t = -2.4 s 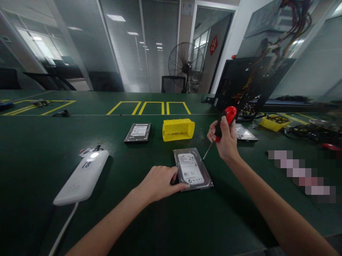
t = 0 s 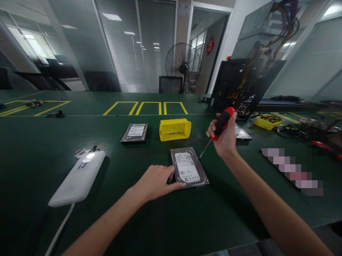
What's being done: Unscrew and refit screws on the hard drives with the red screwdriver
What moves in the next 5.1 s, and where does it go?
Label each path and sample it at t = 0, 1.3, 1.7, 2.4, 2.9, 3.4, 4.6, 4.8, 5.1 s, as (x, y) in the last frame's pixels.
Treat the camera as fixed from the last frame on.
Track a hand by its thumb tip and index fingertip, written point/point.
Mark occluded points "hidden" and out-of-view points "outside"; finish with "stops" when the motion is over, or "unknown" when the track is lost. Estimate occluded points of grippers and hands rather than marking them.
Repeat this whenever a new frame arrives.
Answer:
red and black screwdriver: (218, 130) (214, 139) (208, 149) (204, 155) stops
left hand: (184, 184)/(172, 181) (184, 184)/(172, 181) (186, 191)/(172, 182) (185, 195)/(171, 182) stops
right hand: (235, 114)/(217, 118) (207, 130)/(207, 131) (201, 147)/(202, 139) (198, 159)/(198, 160) (199, 156)/(198, 157) (199, 157)/(198, 158) (209, 177)/(207, 175) (216, 171)/(215, 168) (197, 149)/(202, 142)

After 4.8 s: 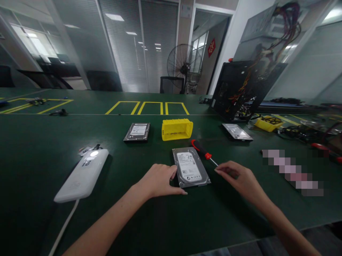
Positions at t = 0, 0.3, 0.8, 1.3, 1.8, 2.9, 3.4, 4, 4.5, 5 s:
red and black screwdriver: (206, 154) (207, 153) (226, 135) (231, 141) (227, 147) (225, 142) (229, 128) (219, 132) (223, 137) (221, 150)
left hand: (188, 194)/(173, 181) (189, 193)/(174, 180) (189, 191)/(174, 180) (190, 191)/(175, 179) (191, 191)/(175, 179) (190, 192)/(175, 181) (190, 192)/(175, 181) (190, 167)/(190, 168) (192, 168)/(190, 167) (177, 132)/(177, 134)
right hand: (218, 170)/(217, 168) (199, 149)/(205, 142) (231, 122)/(225, 123) (236, 125)/(226, 130) (245, 127)/(224, 128) (235, 116)/(225, 132) (251, 99)/(237, 113) (252, 108)/(225, 122) (249, 114)/(230, 126) (215, 145)/(214, 135)

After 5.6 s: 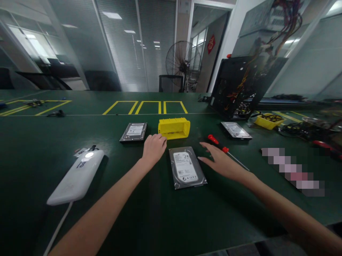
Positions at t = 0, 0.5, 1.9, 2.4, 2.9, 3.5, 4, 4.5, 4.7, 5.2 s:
red and black screwdriver: (223, 148) (223, 148) (223, 148) (223, 148) (223, 148) (223, 148) (209, 139) (164, 120) (170, 125) (191, 129)
silver hard drive with white label: (187, 167) (187, 168) (237, 126) stops
dark hard drive with white label: (134, 132) (134, 132) (136, 131) (136, 132) (138, 143) (141, 153) (141, 154) (142, 155) (143, 156) (140, 158)
left hand: (166, 141)/(167, 140) (183, 194)/(174, 159) (145, 141)/(126, 130) (145, 140)/(130, 132) (149, 156)/(133, 143) (154, 168)/(141, 152) (158, 164)/(151, 145) (158, 170)/(152, 147) (153, 172)/(155, 162) (161, 157)/(159, 156)
right hand: (203, 157)/(203, 142) (198, 192)/(193, 153) (245, 126)/(245, 127) unknown

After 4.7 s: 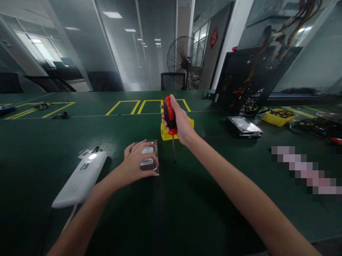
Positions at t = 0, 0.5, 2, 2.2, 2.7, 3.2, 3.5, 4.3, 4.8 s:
red and black screwdriver: (172, 126) (194, 130) (160, 124) (159, 124) (161, 124) (158, 123) (159, 123) (156, 124) (160, 119)
left hand: (156, 174)/(157, 164) (164, 159)/(162, 158) (151, 152)/(155, 151) (151, 152)/(155, 151) (152, 152)/(155, 151) (154, 152)/(156, 151) (155, 155)/(157, 153) (152, 150)/(153, 149) (158, 154)/(156, 153)
right hand: (176, 96)/(160, 103) (192, 105)/(182, 115) (158, 95)/(147, 105) (166, 96)/(155, 105) (167, 96)/(157, 105) (167, 91)/(148, 103) (155, 96)/(155, 104) (159, 91)/(144, 107) (163, 87)/(150, 99)

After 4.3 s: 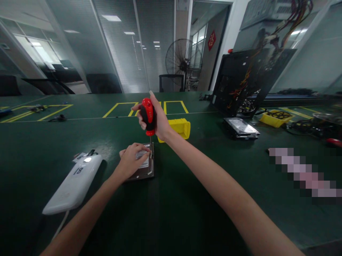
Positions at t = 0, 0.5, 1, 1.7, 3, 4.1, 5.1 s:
red and black screwdriver: (150, 127) (154, 122) (199, 127) (213, 160) (211, 169) stops
left hand: (147, 153)/(149, 152) (154, 157)/(152, 156) (153, 156)/(152, 154) (154, 155)/(154, 155) (151, 155)/(152, 154) (159, 148)/(160, 148) (153, 139)/(154, 138)
right hand: (152, 94)/(137, 110) (155, 90)/(144, 102) (202, 96)/(191, 109) (201, 144)/(200, 143) (194, 158)/(192, 151) (195, 159)/(192, 152) (194, 165)/(191, 155)

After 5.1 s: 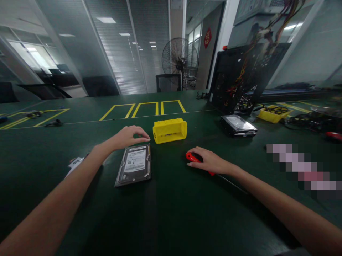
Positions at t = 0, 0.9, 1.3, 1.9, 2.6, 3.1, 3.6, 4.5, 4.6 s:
red and black screwdriver: (208, 169) (208, 168) (180, 117) (144, 117) (145, 118) (146, 116) (144, 117) (149, 113) (154, 108)
right hand: (190, 165)/(188, 155) (190, 165)/(188, 155) (177, 84)/(173, 89) (134, 90)/(144, 99) (136, 90)/(144, 98) (140, 89)/(141, 95) (135, 90)/(139, 97) (153, 82)/(148, 94) (161, 73)/(154, 87)

